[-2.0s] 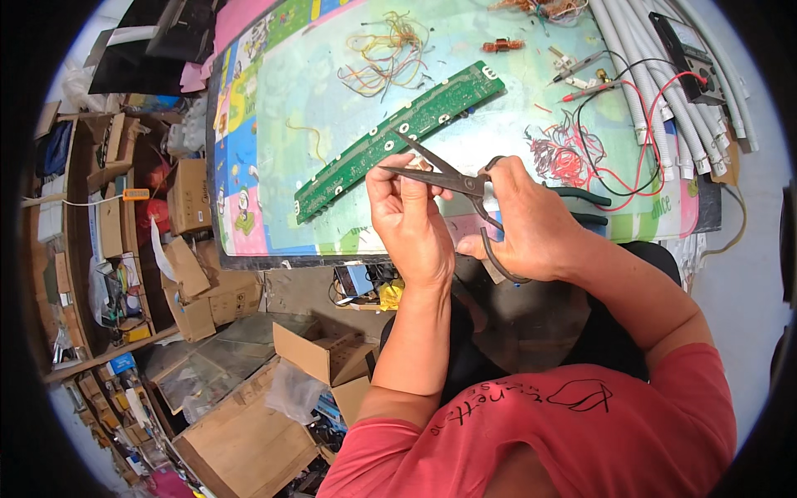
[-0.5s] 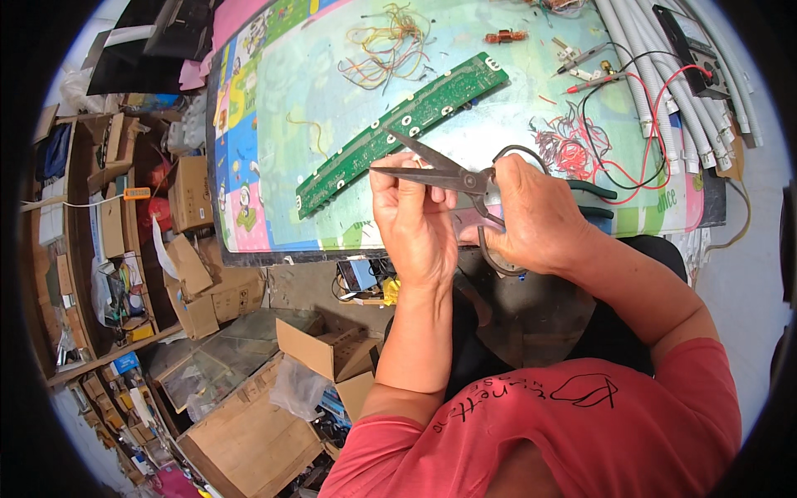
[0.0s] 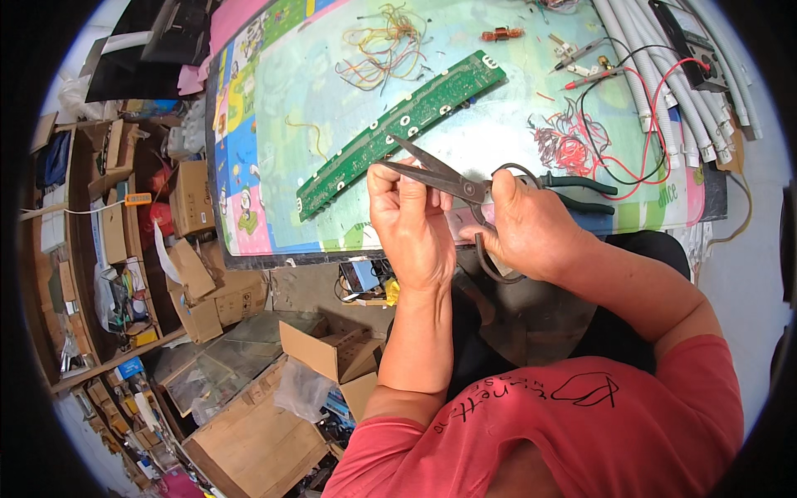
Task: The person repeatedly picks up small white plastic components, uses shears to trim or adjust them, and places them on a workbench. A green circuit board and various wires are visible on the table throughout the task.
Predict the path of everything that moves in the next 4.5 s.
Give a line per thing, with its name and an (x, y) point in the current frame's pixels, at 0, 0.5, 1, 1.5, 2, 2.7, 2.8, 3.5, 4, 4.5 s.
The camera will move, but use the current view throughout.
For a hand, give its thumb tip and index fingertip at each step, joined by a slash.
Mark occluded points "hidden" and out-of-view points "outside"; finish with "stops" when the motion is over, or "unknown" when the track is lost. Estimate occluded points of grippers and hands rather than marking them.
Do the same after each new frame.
left hand: (413, 167)/(413, 169) (393, 167)/(406, 161) (394, 169)/(405, 167) (399, 171)/(404, 169) (394, 172)/(402, 173) (406, 175)/(408, 180) (403, 175)/(407, 178) (403, 173)/(407, 172) (391, 173)/(408, 173) (397, 159)/(409, 142)
right hand: (473, 233)/(502, 195) (478, 222)/(506, 170) (480, 228)/(505, 171) (481, 229)/(506, 178) (477, 235)/(501, 185) (481, 230)/(502, 189) (483, 228)/(503, 193) (481, 228)/(500, 183) (484, 228)/(505, 199) (480, 211)/(500, 219)

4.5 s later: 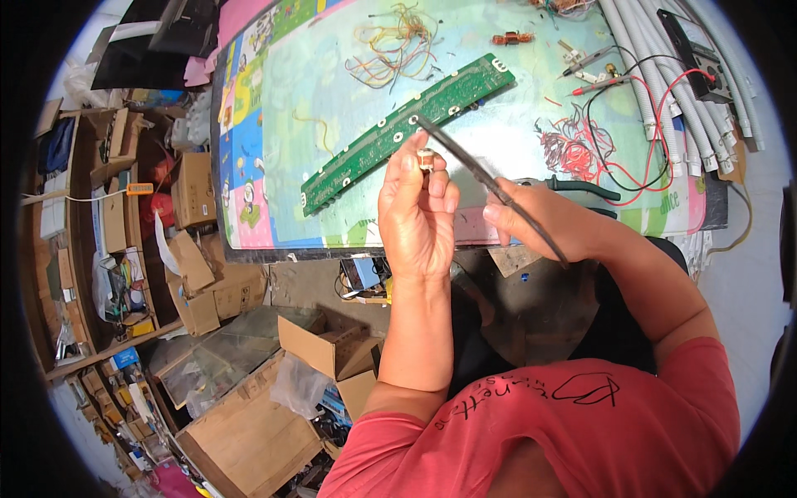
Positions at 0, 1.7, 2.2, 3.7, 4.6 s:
large dark metal shears: (489, 184) (501, 132) (480, 159) (481, 151) (503, 120)
small white plastic bobbin with copper winding: (426, 159) (476, 157) hidden (487, 172) (495, 171)
left hand: (408, 156)/(421, 140) (476, 155)/(469, 156) (492, 166)/(482, 165) (490, 166)/(487, 165) (488, 166)/(497, 165)
right hand: (488, 210)/(506, 220) (504, 166)/(515, 168) (509, 179)/(521, 171) (509, 188)/(512, 165) (507, 177)/(509, 180)

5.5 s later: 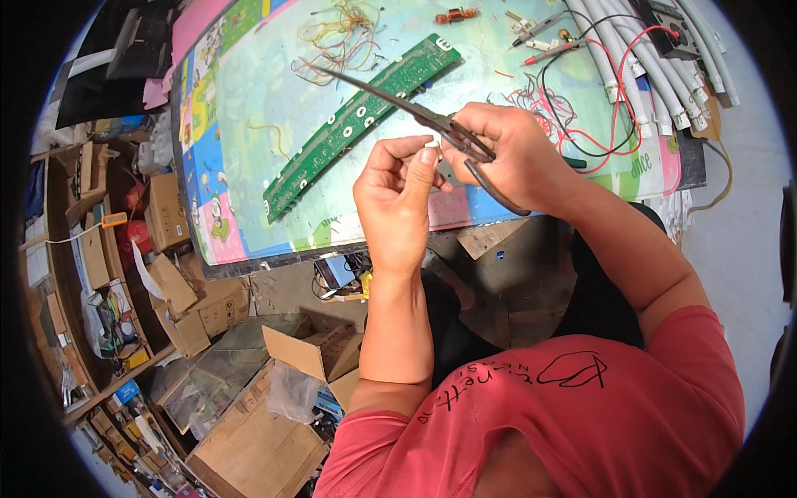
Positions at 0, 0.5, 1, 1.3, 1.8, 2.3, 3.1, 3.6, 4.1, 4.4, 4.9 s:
large dark metal shears: (431, 120) (438, 96) (412, 208) (414, 208) (418, 205) (440, 129) (513, 93) (519, 99) stops
small white plastic bobbin with copper winding: (433, 148) (401, 146) (318, 148) (326, 145) (323, 147) (348, 146) (421, 138) (445, 141) (437, 144) (439, 150) (438, 151)
left hand: (430, 148)/(431, 142) (390, 146)/(397, 133) (308, 156)/(305, 140) (315, 155)/(309, 140) (319, 155)/(308, 147) (347, 150)/(342, 148) (419, 141)/(411, 133) (447, 143)/(436, 139) (446, 147)/(436, 134) (447, 156)/(439, 139) (437, 151)/(432, 134)
right hand: (450, 155)/(460, 151) (448, 145)/(461, 169) (447, 181)/(462, 266) (448, 182)/(468, 268) (455, 170)/(468, 262) (476, 120)/(479, 204) (479, 117)/(479, 105) (463, 139)/(467, 135) (455, 149)/(461, 147) (456, 146)/(459, 149) (468, 129)/(465, 136)

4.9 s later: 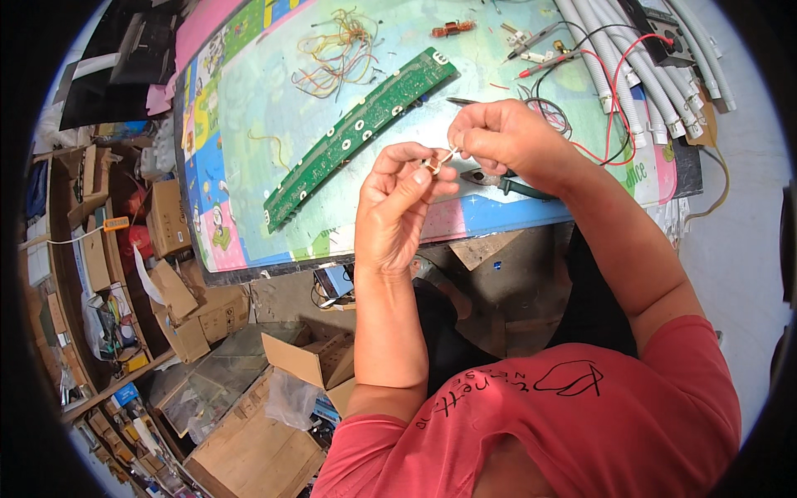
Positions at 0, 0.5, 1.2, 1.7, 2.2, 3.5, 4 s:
small white plastic bobbin with copper winding: (431, 167) (433, 170) (421, 159) (417, 158) (432, 157) (439, 157) (439, 160)
small strip of pale tape: (450, 154) (476, 106) hidden hidden hidden hidden hidden
left hand: (429, 166)/(425, 149) (432, 174)/(430, 154) (436, 171)/(404, 128) (432, 170)/(392, 121) (440, 171)/(406, 123) (433, 169)/(423, 124) (441, 167)/(403, 119)
right hand: (460, 144)/(457, 152) (473, 112)/(471, 125) (475, 205)/(473, 212) (455, 214)/(466, 201) (448, 165)/(450, 153) (451, 160)/(451, 157) (453, 154)/(453, 160)

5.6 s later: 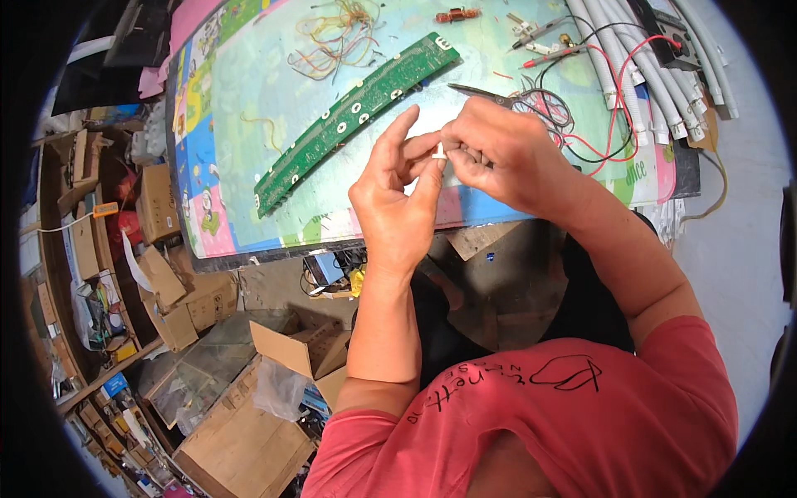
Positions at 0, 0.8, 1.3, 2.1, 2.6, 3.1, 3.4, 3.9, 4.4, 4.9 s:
small white plastic bobbin with copper winding: (440, 152) (437, 149) (417, 142) (437, 142) (416, 141) (381, 137) (379, 135) (370, 131) (361, 126) (383, 129)
small strip of pale tape: hidden hidden hidden hidden (432, 149) (441, 182) (439, 166) (442, 270) (444, 247) (446, 217)
left hand: (440, 161)/(411, 113) (439, 157)/(406, 108) (411, 152)/(403, 117) (440, 152)/(421, 116) (401, 147)/(411, 131) (362, 145)/(381, 133) (363, 138)/(379, 131) (354, 132)/(370, 125) (349, 128)/(366, 127) (383, 135)/(386, 121)
right hand: (461, 154)/(461, 146) (461, 150)/(465, 143) (458, 154)/(459, 146) (450, 139)/(455, 152) (452, 148)/(462, 155) (454, 185)/(443, 174) (456, 167)/(438, 143) (465, 277)/(453, 266) (455, 262)/(440, 253) (436, 217)/(445, 211)

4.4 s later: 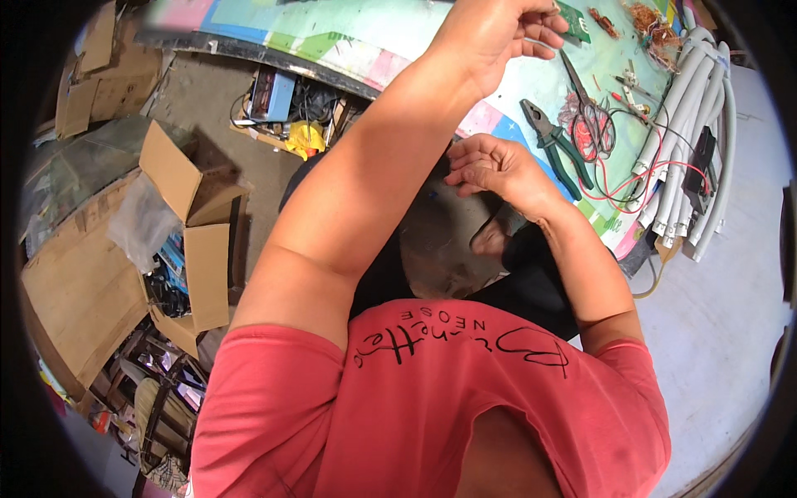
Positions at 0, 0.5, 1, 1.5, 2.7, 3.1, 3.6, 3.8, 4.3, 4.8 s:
small white plastic bobbin with copper winding: (554, 7) (555, 26) (560, 29) (563, 24) (563, 18) (563, 17) (559, 17) (558, 27) (577, 66) (569, 66)
small strip of pale tape: (482, 153) (524, 130) hidden hidden hidden hidden hidden hidden hidden hidden
left hand: outside/(553, 12) (557, 30)/(556, 24) (562, 34)/(561, 29) (566, 32)/(563, 25) (565, 21)/(562, 21) (566, 21)/(563, 21) (563, 23)/(563, 20) (556, 27)/(561, 25) (575, 75)/(577, 58) (562, 74)/(568, 56)
right hand: (468, 174)/(452, 156) (519, 122)/(523, 124) (513, 130)/(503, 132) (469, 160)/(444, 152) (439, 200)/(422, 153) (440, 202)/(443, 188) (464, 160)/(456, 165) (543, 96)/(538, 105) (586, 87)/(593, 73) (577, 84)/(580, 69)

